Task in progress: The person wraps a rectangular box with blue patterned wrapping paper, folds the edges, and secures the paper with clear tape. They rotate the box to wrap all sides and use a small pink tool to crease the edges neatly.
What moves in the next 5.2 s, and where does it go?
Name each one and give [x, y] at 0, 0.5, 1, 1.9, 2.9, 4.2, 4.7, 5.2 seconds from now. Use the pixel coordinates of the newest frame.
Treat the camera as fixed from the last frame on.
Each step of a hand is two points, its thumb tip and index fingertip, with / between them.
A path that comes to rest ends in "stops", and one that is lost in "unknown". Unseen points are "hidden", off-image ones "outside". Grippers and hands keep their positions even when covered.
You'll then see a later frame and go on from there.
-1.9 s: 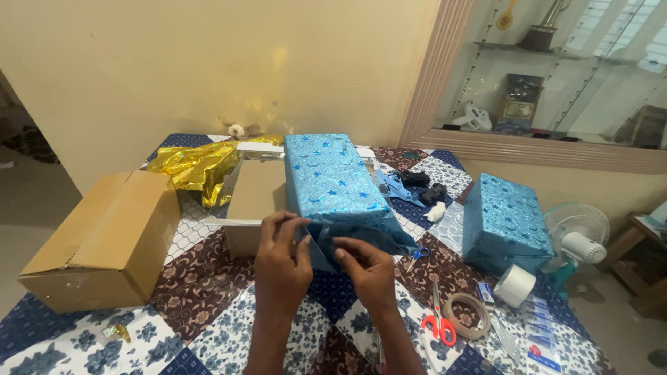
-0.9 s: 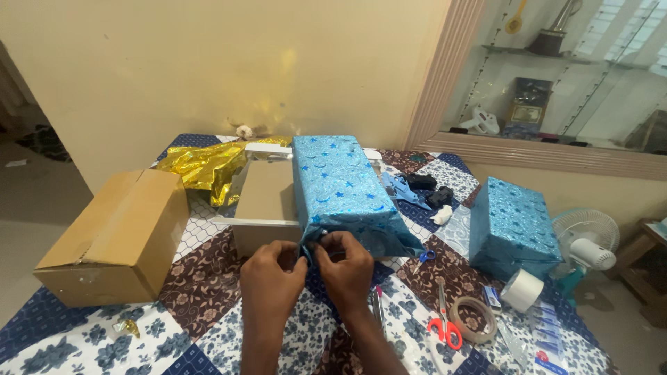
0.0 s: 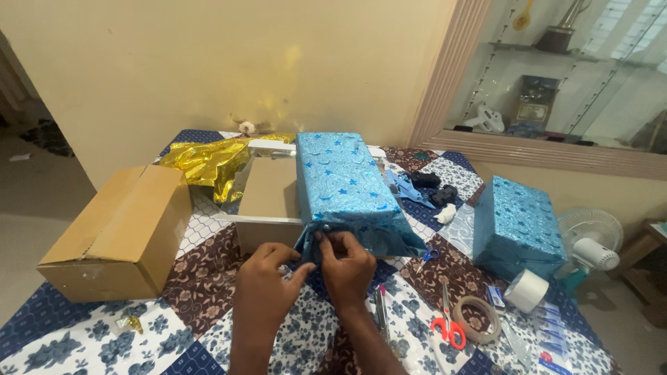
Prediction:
small pink stapler: [381, 306] [381, 306] hidden hidden [385, 307] [348, 275] [344, 254] [336, 255]
left hand: [313, 268]/[297, 255] [321, 268]/[313, 244] [317, 256]/[328, 240] [329, 245]/[341, 197] [340, 233]/[343, 205] stops
right hand: [321, 235]/[326, 240] [328, 241]/[326, 234] [327, 256]/[328, 238] [341, 248]/[344, 237] [384, 296]/[396, 289] [336, 280]/[341, 264] [336, 260]/[333, 253] [334, 258]/[336, 247]

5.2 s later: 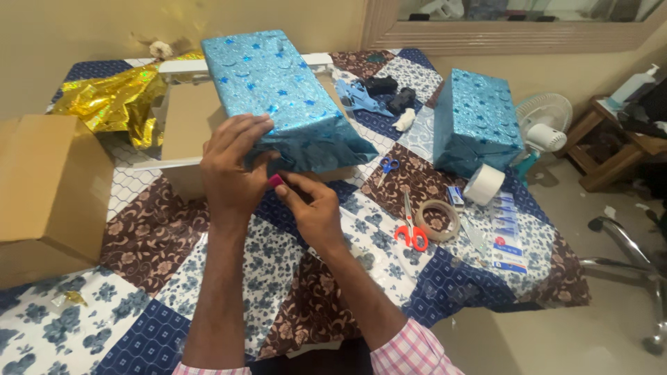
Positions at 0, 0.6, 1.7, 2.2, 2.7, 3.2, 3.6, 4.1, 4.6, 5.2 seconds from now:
small pink stapler: [276, 184] [277, 171] [278, 183] [279, 179] [278, 179] [273, 189] [273, 196] [335, 203] [384, 170] [387, 183]
left hand: [277, 152]/[270, 123] [277, 151]/[272, 120] [279, 165]/[266, 120] [278, 166]/[265, 122] [277, 163]/[264, 122] [275, 159]/[265, 122] [276, 161]/[265, 121] [267, 160]/[238, 104] [316, 196]/[304, 171] [337, 189]/[318, 144]
right hand: [278, 187]/[280, 175] [282, 175]/[287, 163] [282, 172]/[317, 165] [283, 173]/[292, 162] [282, 173]/[291, 161] [284, 174]/[290, 164] [283, 175]/[284, 165] [314, 190]/[319, 195] [354, 169]/[362, 167] [349, 185]/[369, 150]

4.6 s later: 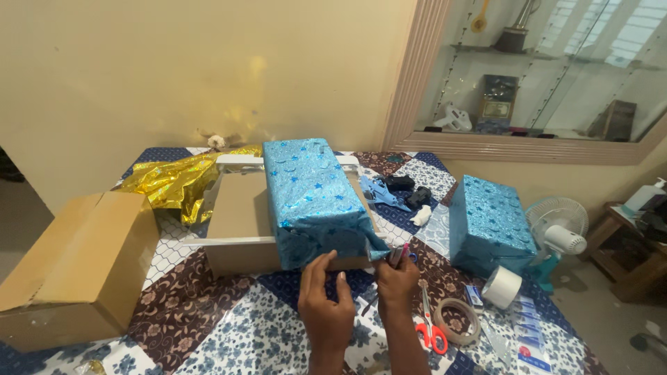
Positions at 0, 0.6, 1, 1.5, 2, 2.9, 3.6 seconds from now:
small pink stapler: [400, 256] [403, 269] [394, 268] [395, 264] [384, 262] [357, 256] [389, 251]
left hand: [339, 277]/[331, 254] [358, 272]/[345, 232] [356, 279]/[349, 246] [369, 283]/[355, 238] [354, 284]/[353, 231] [343, 243]/[325, 199] [329, 239]/[327, 200]
right hand: [373, 254]/[381, 252] [368, 269]/[388, 238] [373, 269]/[375, 251] [373, 260]/[381, 252] [361, 263]/[364, 250] [341, 253]/[342, 242] [361, 240]/[366, 232]

